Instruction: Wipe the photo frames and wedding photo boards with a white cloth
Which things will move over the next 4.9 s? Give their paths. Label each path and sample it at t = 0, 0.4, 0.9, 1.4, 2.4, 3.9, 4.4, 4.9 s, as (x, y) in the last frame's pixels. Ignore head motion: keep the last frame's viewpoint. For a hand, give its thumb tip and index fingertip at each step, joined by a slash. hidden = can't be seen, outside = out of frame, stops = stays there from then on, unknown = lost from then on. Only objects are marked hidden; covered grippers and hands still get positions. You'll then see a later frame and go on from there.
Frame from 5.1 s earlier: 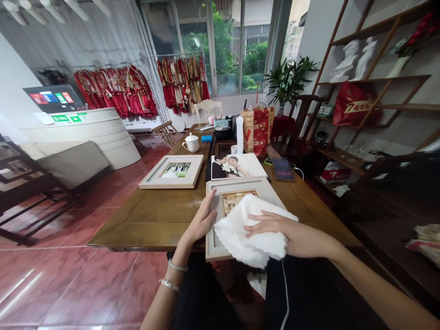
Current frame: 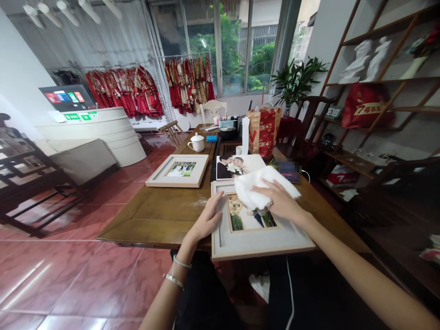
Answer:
white cloth: (265, 186) (271, 199) (228, 184) (275, 180) (263, 187) (275, 201) (248, 205) (275, 187)
right hand: (268, 202)/(251, 190) (287, 210)/(267, 199) (239, 196)/(224, 189) (276, 189)/(265, 179) (257, 201)/(250, 187) (291, 211)/(274, 201) (258, 226)/(236, 207) (277, 203)/(265, 189)

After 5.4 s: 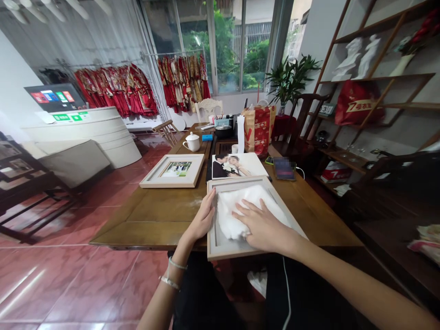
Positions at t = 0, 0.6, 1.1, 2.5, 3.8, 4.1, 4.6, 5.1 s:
white cloth: (247, 211) (255, 174) hidden (257, 179) (245, 218) (260, 189) (253, 226) (269, 182)
right hand: (249, 235)/(231, 214) (266, 190)/(251, 178) unknown

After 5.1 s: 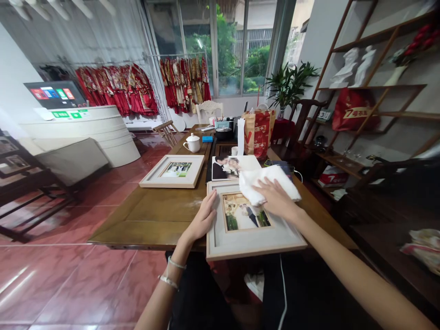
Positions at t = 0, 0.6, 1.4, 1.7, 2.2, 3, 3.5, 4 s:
white cloth: (268, 184) (273, 208) (277, 208) (243, 179) (256, 186) (261, 236) (255, 184) hidden
left hand: (214, 209)/(218, 191) (215, 208)/(219, 191) (216, 212)/(222, 193) (216, 212)/(226, 197) (218, 212)/(230, 207) (216, 207)/(217, 190) (215, 211)/(218, 191) unknown
right hand: (268, 202)/(251, 186) (299, 227)/(269, 214) (296, 222)/(267, 209) (254, 187)/(241, 178) (261, 203)/(243, 194) (286, 249)/(255, 245) (260, 201)/(242, 189) unknown

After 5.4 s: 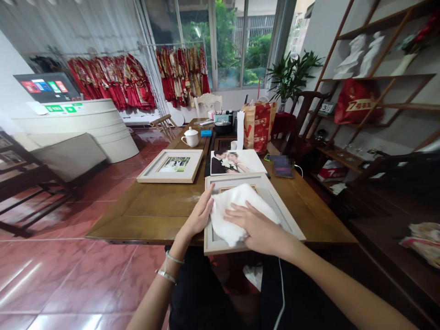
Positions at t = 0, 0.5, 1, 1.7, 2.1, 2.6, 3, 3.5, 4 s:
white cloth: (241, 213) (272, 181) (275, 232) (265, 180) (282, 226) (265, 176) (288, 225) (254, 207) (281, 211)
left hand: (213, 199)/(216, 184) (214, 208)/(223, 191) stops
right hand: (248, 238)/(222, 219) (283, 197)/(261, 184) (298, 253)/(261, 235) (267, 199)/(249, 183) (306, 240)/(274, 226) (270, 194)/(250, 179) (312, 234)/(279, 226) (265, 227)/(241, 210) (303, 228)/(273, 213)

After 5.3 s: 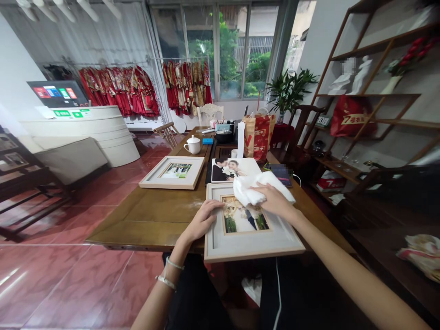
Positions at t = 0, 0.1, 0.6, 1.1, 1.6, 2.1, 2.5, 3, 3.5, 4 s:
white cloth: (261, 188) (245, 186) (257, 186) (268, 229) (258, 185) (270, 227) (262, 186) (264, 225) (255, 202) (274, 207)
right hand: (261, 202)/(247, 191) (246, 199)/(235, 189) (257, 201)/(244, 191) (288, 246)/(258, 231) (266, 200)/(253, 189) (286, 244)/(264, 231) (266, 201)/(255, 188) (289, 246)/(260, 230) (261, 223)/(244, 203) (288, 227)/(265, 210)

